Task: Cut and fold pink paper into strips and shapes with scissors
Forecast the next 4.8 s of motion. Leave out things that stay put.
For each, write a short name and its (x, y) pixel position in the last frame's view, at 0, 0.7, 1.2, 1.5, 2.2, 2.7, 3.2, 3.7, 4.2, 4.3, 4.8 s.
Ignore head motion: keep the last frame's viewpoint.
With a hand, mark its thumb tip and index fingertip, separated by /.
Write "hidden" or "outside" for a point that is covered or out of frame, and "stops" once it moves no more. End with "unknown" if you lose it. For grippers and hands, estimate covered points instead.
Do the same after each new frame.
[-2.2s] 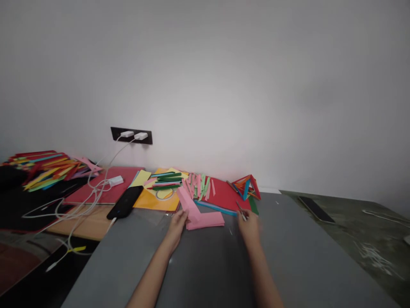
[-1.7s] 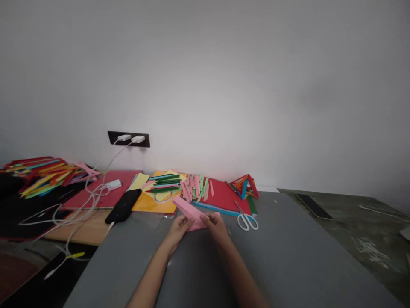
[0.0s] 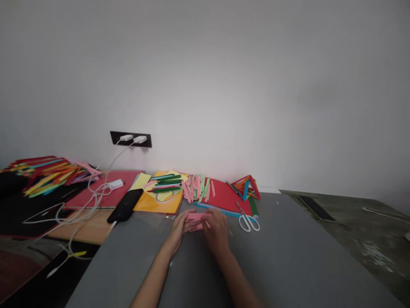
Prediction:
left hand: (189, 214)/(195, 211) (193, 217)/(198, 216) (190, 215)/(200, 213) (196, 224)/(202, 217) (197, 221)/(204, 217) (198, 222)/(204, 220) (193, 218)/(197, 216) (195, 218)/(200, 215) stops
right hand: (204, 220)/(201, 220) (194, 227)/(193, 225) (198, 223)/(196, 224) (200, 221)/(199, 224) (200, 220)/(202, 224) (202, 219)/(203, 225) (206, 220)/(207, 231) (197, 220)/(196, 227) (199, 220)/(197, 226) (200, 220)/(198, 224) (203, 218)/(202, 223)

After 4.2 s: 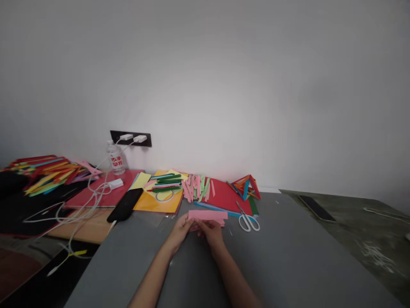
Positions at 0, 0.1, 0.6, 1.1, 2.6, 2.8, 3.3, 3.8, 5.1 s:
right hand: (198, 220)/(196, 225) (200, 219)/(198, 223) (203, 218)/(202, 222) (204, 217)/(203, 223) (203, 217)/(204, 224) (203, 217)/(204, 222) (207, 217)/(208, 228) (206, 217)/(206, 227) (208, 215)/(206, 222)

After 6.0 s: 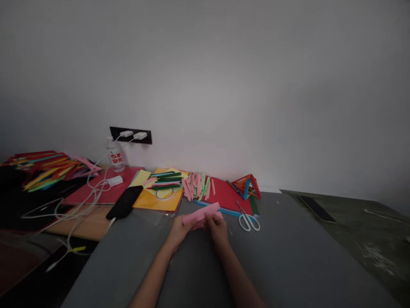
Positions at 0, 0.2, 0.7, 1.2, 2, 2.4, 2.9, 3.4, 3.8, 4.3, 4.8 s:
pink paper strip: (201, 213) (201, 214) (201, 212) (204, 212) (203, 212) (201, 212) (201, 214) (201, 214) (201, 214) (202, 215) (197, 240)
left hand: (198, 221)/(201, 219) (198, 219)/(200, 219) (195, 216)/(201, 218) (197, 218)/(204, 224) (200, 221)/(203, 223) (199, 221)/(202, 224) (200, 220)/(201, 227) (200, 220)/(201, 227) (199, 221)/(198, 229) (201, 222)/(201, 233) (204, 227)/(195, 235)
right hand: (207, 214)/(204, 223) (207, 214)/(203, 221) (205, 215)/(204, 224) (206, 216)/(206, 226) (206, 215)/(206, 225) (205, 216)/(205, 228) (212, 212)/(211, 224) (213, 212)/(212, 224) (217, 210)/(214, 220) (219, 211)/(216, 221) (209, 216)/(209, 224)

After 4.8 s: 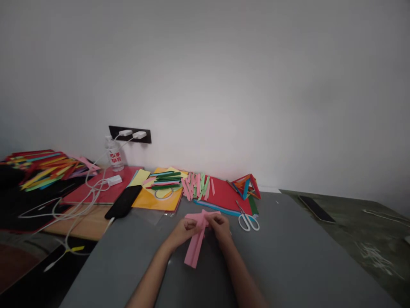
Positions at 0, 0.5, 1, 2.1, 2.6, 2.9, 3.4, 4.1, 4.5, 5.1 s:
pink paper strip: (196, 240) (195, 243) (195, 239) (199, 235) (200, 234) (198, 232) (197, 232) (196, 221) (193, 216) (190, 213)
left hand: (203, 227)/(195, 236) (203, 226)/(200, 236) (202, 225)/(199, 234) (199, 219)/(197, 227) (198, 220)/(197, 226) (197, 219)/(196, 225) (196, 217)/(196, 224) (197, 217)/(195, 225) (196, 217)/(193, 225) (190, 213)/(187, 220)

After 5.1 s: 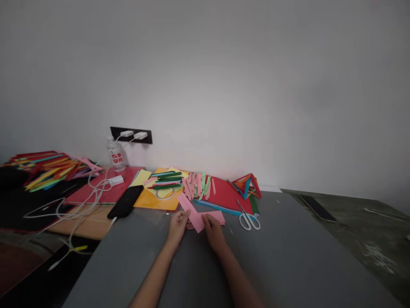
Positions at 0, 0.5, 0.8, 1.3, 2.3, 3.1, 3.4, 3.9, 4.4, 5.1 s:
pink paper strip: (191, 212) (194, 215) (196, 210) (199, 214) (206, 215) (206, 215) (207, 215) (207, 215) (207, 215) (208, 212)
left hand: (191, 212)/(188, 219) (193, 213)/(189, 221) (194, 213)/(195, 217) (190, 211)/(191, 211) (194, 213)/(199, 216) (197, 217)/(202, 221) (197, 217)/(202, 221) (200, 219)/(206, 221) (200, 218)/(206, 219) (193, 212)/(200, 218)
right hand: (204, 217)/(204, 227) (208, 213)/(204, 217) (205, 216)/(203, 219) (214, 212)/(212, 215) (199, 222)/(197, 219) (201, 218)/(202, 221) (202, 218)/(202, 220) (202, 217)/(203, 220) (203, 217)/(203, 220) (203, 221)/(204, 224)

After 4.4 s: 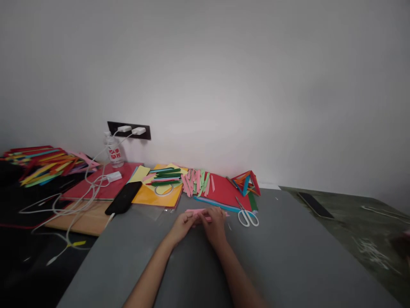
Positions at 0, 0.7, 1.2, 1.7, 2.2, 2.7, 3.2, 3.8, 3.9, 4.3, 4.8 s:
left hand: (199, 215)/(205, 216) (192, 209)/(199, 215) (195, 211)/(197, 222) (196, 212)/(197, 225) (198, 214)/(201, 224) (198, 213)/(203, 222) (198, 214)/(203, 222) (199, 215)/(203, 224) (199, 215)/(203, 225) (201, 217)/(204, 225) (201, 220)/(203, 229)
right hand: (201, 214)/(202, 216) (202, 217)/(203, 221) (205, 210)/(204, 219) (206, 209)/(205, 221) (202, 212)/(204, 222) (207, 209)/(207, 221) (210, 208)/(211, 220) (206, 210)/(208, 222) (206, 210)/(208, 222) (205, 211)/(206, 222) (208, 209)/(210, 220)

